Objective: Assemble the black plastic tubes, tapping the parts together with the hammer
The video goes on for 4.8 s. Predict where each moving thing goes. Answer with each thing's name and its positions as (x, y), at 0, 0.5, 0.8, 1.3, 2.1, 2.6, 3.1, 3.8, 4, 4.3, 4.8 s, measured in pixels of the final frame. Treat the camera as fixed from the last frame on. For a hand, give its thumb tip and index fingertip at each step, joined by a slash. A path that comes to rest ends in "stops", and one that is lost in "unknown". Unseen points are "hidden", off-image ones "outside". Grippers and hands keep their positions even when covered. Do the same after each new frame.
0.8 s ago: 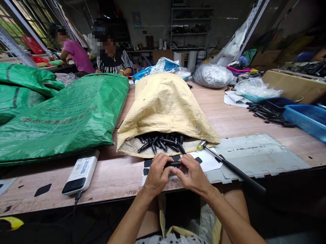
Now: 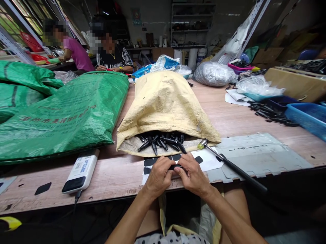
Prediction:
hammer with yellow tip and black handle: (229, 163) (229, 165) (228, 166) (206, 183) (224, 165) (222, 163) (221, 163) (221, 161) (222, 163) (222, 163) (210, 183)
black plastic tube: (182, 147) (182, 147) (182, 147) (182, 147) (182, 147) (182, 147) (182, 147) (183, 145) (183, 151) (172, 167) (170, 167)
left hand: (171, 169)/(178, 167) (175, 166)/(174, 162) (176, 169)/(175, 164) (176, 168)/(176, 165) (175, 168)/(176, 163) (176, 171)/(177, 167) (182, 212)/(183, 207) (185, 147)/(180, 147) (184, 153)/(182, 151) (173, 168)/(173, 166) (174, 168)/(175, 165)
right hand: (178, 167)/(178, 171) (210, 152)/(211, 147) (210, 154)/(205, 148) (190, 171)/(180, 162) (207, 152)/(203, 147) (204, 152)/(202, 147) (204, 153)/(202, 148) (204, 152)/(202, 148) (204, 152)/(202, 148) (203, 152)/(201, 147) (190, 170)/(182, 161)

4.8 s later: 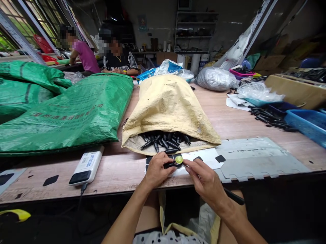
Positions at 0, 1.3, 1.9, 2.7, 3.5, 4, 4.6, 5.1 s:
hammer with yellow tip and black handle: (209, 180) (219, 163) (220, 163) (219, 162) (209, 177) (211, 178) (218, 161) (215, 160)
black plastic tube: (171, 165) (172, 165) (191, 210) hidden hidden hidden hidden hidden
black plastic tube: (171, 151) (171, 151) (171, 151) (170, 152) (171, 163) (171, 163) (171, 164) (174, 167)
left hand: (175, 167)/(176, 163) (171, 168)/(174, 163) (192, 218)/(194, 211) (169, 154)/(170, 150) (173, 166)/(174, 162) (172, 165)/(174, 162) (170, 166)/(172, 163) (175, 169)/(176, 168)
right hand: (190, 168)/(183, 160) (202, 152)/(199, 149) (201, 152)/(199, 149) (201, 152)/(199, 149) (188, 163)/(180, 155) (190, 163)/(183, 154) (198, 153)/(194, 150) (196, 154)/(193, 150)

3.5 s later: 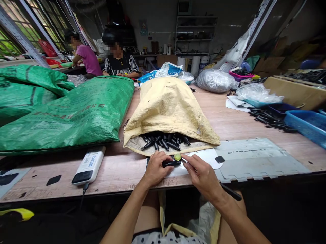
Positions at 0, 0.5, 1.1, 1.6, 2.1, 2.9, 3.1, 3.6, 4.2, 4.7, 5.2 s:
hammer with yellow tip and black handle: (208, 176) (210, 177) (217, 161) (215, 160) (215, 160) (215, 159) (215, 160) (215, 160) (212, 171) (210, 176) (215, 172)
black plastic tube: (156, 146) (156, 146) (156, 146) (156, 146) (156, 146) (156, 145) (155, 146) (170, 163) (173, 165) stops
left hand: (173, 166)/(174, 162) (172, 165)/(174, 162) (170, 166)/(172, 163) (175, 169)/(176, 168) (190, 217)/(192, 214) (161, 144)/(153, 148) (158, 148)/(153, 152) (170, 166)/(171, 164) (175, 168)/(176, 164) stops
right hand: (187, 163)/(180, 155) (190, 163)/(182, 154) (198, 153)/(194, 151) (196, 154)/(193, 150) (196, 154)/(193, 151) (196, 154)/(193, 151) (196, 154)/(193, 151) (196, 154)/(193, 151) (194, 158)/(188, 149) (189, 166)/(181, 159) (196, 161)/(189, 154)

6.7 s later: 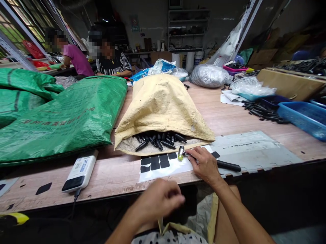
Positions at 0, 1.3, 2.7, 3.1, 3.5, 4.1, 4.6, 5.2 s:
black plastic tube: (142, 146) (168, 164) (167, 164) (168, 165) (185, 211) hidden hidden hidden
black plastic tube: (159, 144) (159, 144) (159, 144) (159, 144) (159, 144) (161, 146) (163, 148) (169, 162)
left hand: (182, 198)/(181, 200) (169, 166)/(170, 162) (167, 167)/(169, 163) (168, 168)/(170, 164) (187, 221)/(188, 214) (161, 155)/(167, 151) (160, 150)/(165, 149) (173, 166)/(173, 159)

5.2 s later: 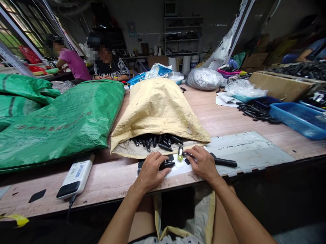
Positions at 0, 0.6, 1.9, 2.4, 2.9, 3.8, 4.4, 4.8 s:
hammer with yellow tip and black handle: (207, 159) (198, 169) (206, 160) (207, 159) (207, 159) (207, 159) (207, 160) (204, 165)
black plastic tube: (166, 165) (164, 165) (164, 166) (186, 203) hidden hidden hidden hidden
black plastic tube: (165, 147) (165, 147) (165, 147) (165, 147) (165, 147) (162, 150) (166, 164) (165, 164)
left hand: (170, 168)/(170, 161) (169, 167)/(168, 164) (166, 169)/(166, 165) (183, 210)/(187, 203) (181, 224)/(183, 215) (165, 147)/(160, 147) (168, 165)/(169, 162) (169, 166)/(169, 162)
right hand: (188, 156)/(185, 153) (178, 162)/(172, 157) (188, 154)/(184, 152) (187, 155)/(184, 152) (187, 155)/(184, 151) (187, 155)/(184, 151) (187, 155)/(184, 151) (186, 156)/(180, 151)

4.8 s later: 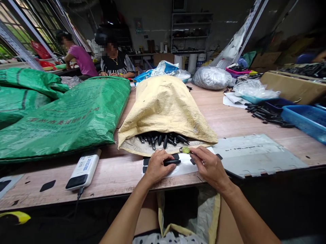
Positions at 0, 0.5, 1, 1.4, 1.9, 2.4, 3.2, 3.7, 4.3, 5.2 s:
hammer with yellow tip and black handle: (212, 165) (205, 170) (212, 168) (213, 156) (213, 156) (212, 156) (213, 156) (213, 156) (210, 165) (208, 171)
black plastic tube: (171, 162) (169, 162) (171, 162) (171, 163) (202, 214) hidden hidden hidden hidden hidden
black plastic tube: (165, 141) (165, 141) (165, 141) (165, 141) (165, 141) (165, 141) (165, 142) (168, 159) (169, 163) (169, 162)
left hand: (174, 165)/(175, 160) (175, 163)/(175, 163) (174, 164)/(176, 160) (173, 165)/(174, 162) (198, 214)/(201, 209) (187, 220)/(189, 211) (167, 144)/(166, 142) (171, 163)/(171, 159) (173, 166)/(174, 161) (171, 166)/(173, 162)
right hand: (193, 155)/(187, 150) (184, 163)/(177, 158) (191, 157)/(185, 152) (194, 152)/(190, 150) (194, 153)/(190, 150) (194, 153)/(190, 150) (193, 153)/(190, 150) (194, 153)/(190, 150) (191, 157)/(185, 151) (188, 162)/(181, 157)

